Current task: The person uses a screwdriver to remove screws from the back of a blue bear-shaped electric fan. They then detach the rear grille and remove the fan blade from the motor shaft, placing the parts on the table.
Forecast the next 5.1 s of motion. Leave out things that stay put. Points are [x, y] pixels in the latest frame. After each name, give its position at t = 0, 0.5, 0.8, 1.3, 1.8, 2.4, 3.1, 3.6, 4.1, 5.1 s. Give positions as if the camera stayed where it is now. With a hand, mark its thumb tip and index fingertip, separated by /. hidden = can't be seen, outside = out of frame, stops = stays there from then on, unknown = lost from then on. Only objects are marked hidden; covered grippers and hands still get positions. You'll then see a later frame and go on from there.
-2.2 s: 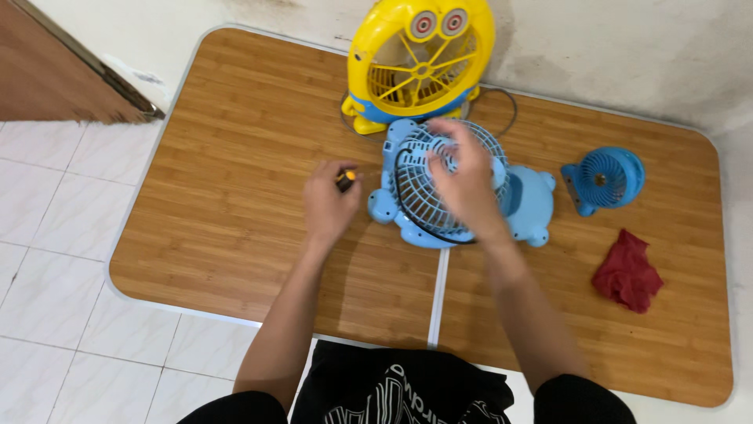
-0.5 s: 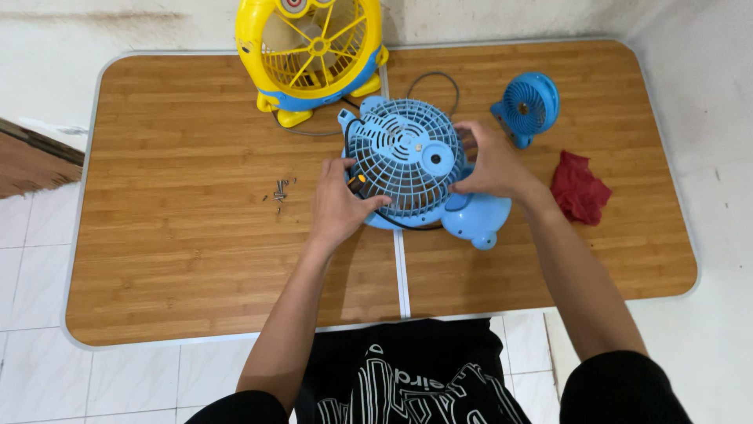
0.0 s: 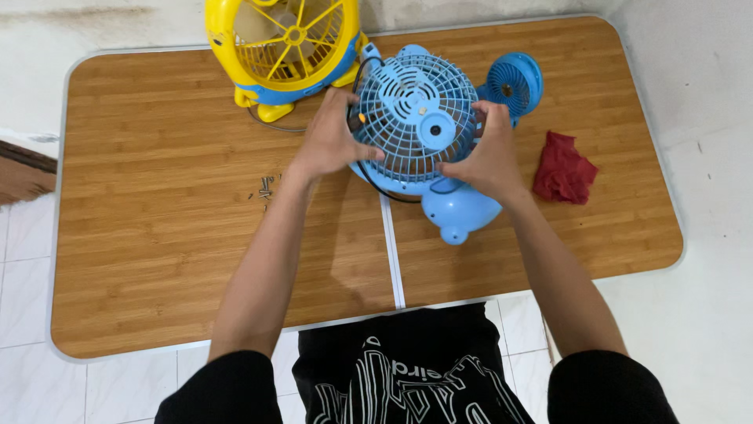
orange and black screwdriver: [356, 119] [369, 95] [358, 95] [486, 137] [486, 164] [480, 174] [484, 171] [390, 167] [328, 197] [323, 187]
black power cord with plug: [371, 179] [371, 168] [365, 161] [358, 148] stops
left hand: [379, 158]/[356, 100] [381, 136]/[376, 84] [379, 123]/[370, 74] [508, 139]/[506, 123] [503, 170]/[518, 147] [495, 176]/[511, 162] [498, 177]/[506, 155] [395, 172]/[399, 151] [318, 211]/[319, 187] [320, 210]/[312, 182]
right hand: [439, 167]/[475, 106] [431, 162]/[479, 121] [449, 160]/[473, 124] [485, 175]/[476, 156] [487, 184]/[483, 177] [477, 189]/[478, 181] [485, 180]/[485, 168] [396, 186]/[395, 170] [346, 223]/[340, 198] [358, 195]/[355, 179]

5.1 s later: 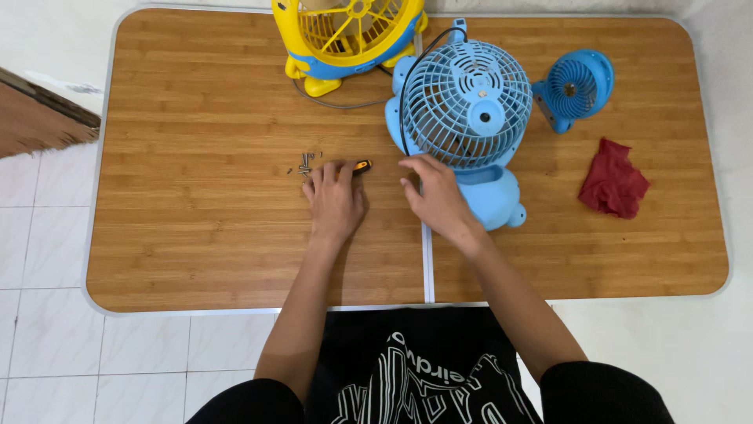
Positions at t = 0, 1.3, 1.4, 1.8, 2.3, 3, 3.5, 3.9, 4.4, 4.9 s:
blue bear fan body with rear grille: [464, 118] [472, 115] [476, 104] [500, 84] [467, 53] [440, 35] [455, 41] [463, 33] [477, 38] [474, 49]
blue bear-shaped spoked front cover: hidden hidden hidden [540, 141] [508, 95] [493, 62] [514, 69] [546, 85] [572, 90] [585, 93]
orange and black screwdriver: [358, 168] [338, 171] stops
black power cord with plug: [402, 127] [383, 139] [384, 142] [391, 155] [422, 202] stops
left hand: [357, 192]/[352, 162] [480, 223]/[513, 178] [493, 211]/[527, 161] [549, 166]/[584, 86] [540, 57]/outside [433, 86]/[431, 47] [424, 79]/[422, 46] [430, 99]/[421, 38] [405, 72]/[428, 17] [402, 77]/[419, 26]
right hand: [403, 180]/[401, 163] [531, 164]/[535, 156] [553, 154]/[555, 146] [649, 85]/[629, 90] [535, 85]/[561, 61] [432, 105]/[450, 76] [453, 118]/[470, 83] [465, 127]/[499, 98] [487, 122]/[518, 103] [503, 129]/[533, 107]

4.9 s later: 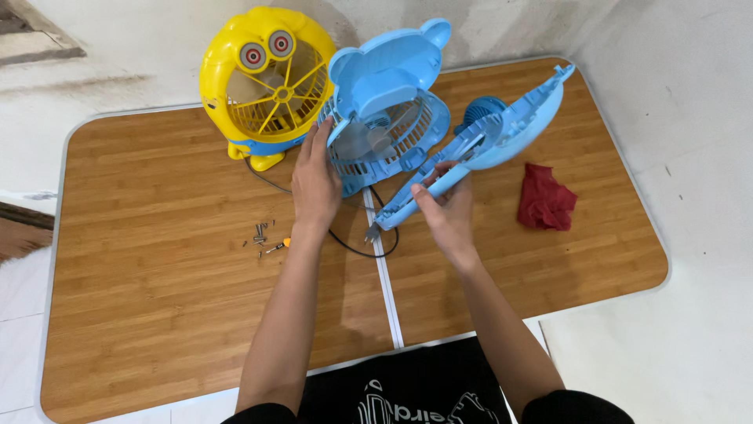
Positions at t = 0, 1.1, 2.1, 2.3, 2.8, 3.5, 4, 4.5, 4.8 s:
blue bear fan body with rear grille: [384, 125] [367, 122] stops
blue bear-shaped spoked front cover: [473, 151] [419, 205] [237, 209] [195, 203] [181, 200] [173, 182] [169, 181] [170, 188] [170, 188]
left hand: [323, 158]/[327, 117] [390, 222]/[368, 177] [173, 238]/[124, 224] [210, 249]/[180, 226] [171, 223]/[155, 208] [163, 199]/[154, 181] [164, 199]/[154, 180] [231, 193]/[224, 173] [293, 187]/[278, 157]
right hand: [415, 188]/[437, 166] [449, 278]/[430, 255] [290, 204]/[289, 209] [250, 191]/[251, 198] [222, 182]/[225, 189] [205, 192]/[206, 157] [211, 199]/[212, 163] [247, 204]/[240, 191] [344, 168]/[343, 161]

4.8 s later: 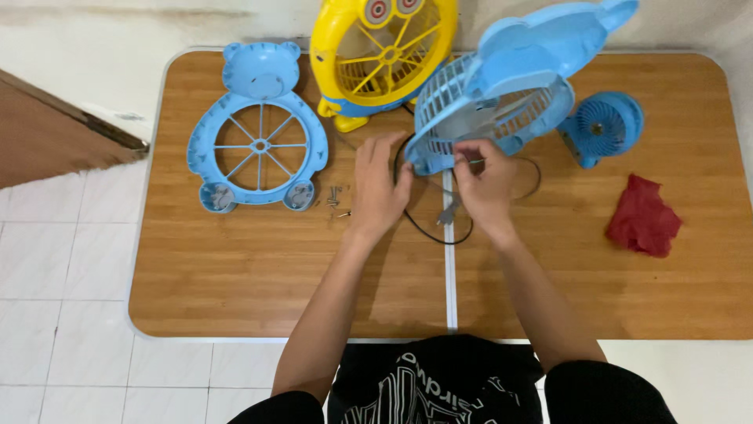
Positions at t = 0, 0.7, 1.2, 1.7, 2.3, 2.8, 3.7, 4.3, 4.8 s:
blue bear fan body with rear grille: [497, 104] [508, 109] [520, 123] [525, 167] [516, 183] [514, 184] [524, 171] [539, 146] [538, 160]
translucent grey fan blade: [485, 118] [497, 124] [517, 141] [524, 179] [514, 192] [513, 193] [522, 182] [532, 160] [534, 174]
black power cord with plug: [445, 241] [445, 241] [445, 241] [445, 241] [445, 241] [445, 241] [436, 261] [433, 248] [383, 201]
left hand: [406, 166]/[401, 133] [428, 152]/[429, 152] [434, 140]/[434, 142] [451, 163]/[448, 167] [448, 174]/[443, 173] [441, 175]/[443, 160] [433, 195]/[431, 189] [433, 185]/[421, 159] [441, 192]/[431, 180]
right hand: [457, 153]/[457, 145] [547, 132]/[567, 122] [588, 147]/[605, 135] [590, 188]/[599, 174] [575, 199]/[594, 182] [515, 213]/[527, 217] [524, 199]/[536, 201] [541, 179]/[556, 178] [543, 189]/[555, 189]

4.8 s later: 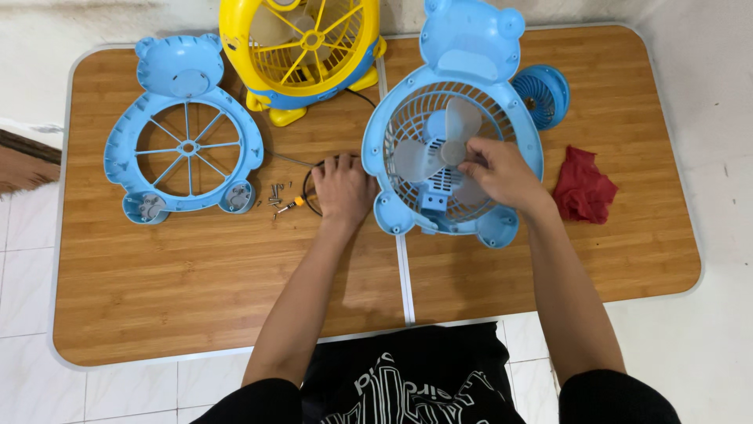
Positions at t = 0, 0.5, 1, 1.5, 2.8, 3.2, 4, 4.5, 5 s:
blue bear fan body with rear grille: [454, 139] [435, 152] [429, 161] stops
translucent grey fan blade: [452, 153] [435, 165] [429, 171] [429, 166] [434, 174] stops
black power cord with plug: [309, 193] [301, 162] [342, 148] [322, 176] stops
left hand: [370, 179]/[359, 167] [353, 164]/[347, 156] [339, 148]/[339, 135] [428, 193]/[410, 163] [412, 184]/[414, 171] [422, 190]/[415, 175] [426, 194]/[421, 173] [421, 193]/[419, 174] [419, 192]/[419, 172]
right hand: [461, 168]/[473, 166] [445, 178]/[454, 173] [440, 181]/[449, 177] [440, 178]/[442, 169] [439, 187]/[448, 181] [436, 191]/[450, 185] [440, 189]/[452, 183] [435, 191]/[449, 184] [430, 193]/[448, 178]

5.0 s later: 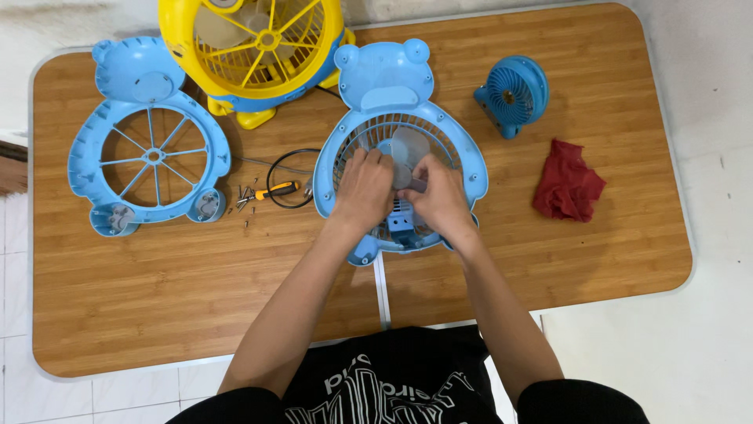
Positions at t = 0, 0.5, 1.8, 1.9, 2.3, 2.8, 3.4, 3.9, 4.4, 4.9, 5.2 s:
left hand: [388, 193]/[386, 172] [390, 194]/[387, 171] [388, 196]/[382, 171] [388, 193]/[381, 173] [391, 197]/[386, 177] [394, 194]/[383, 177] [395, 197]/[387, 178] [396, 201]/[392, 179] [394, 204]/[392, 183] [399, 205]/[393, 184] [401, 203]/[391, 181]
right hand: [399, 193]/[417, 177] [403, 193]/[410, 172] [404, 191]/[413, 173] [404, 191]/[408, 173] [401, 190]/[405, 177] stops

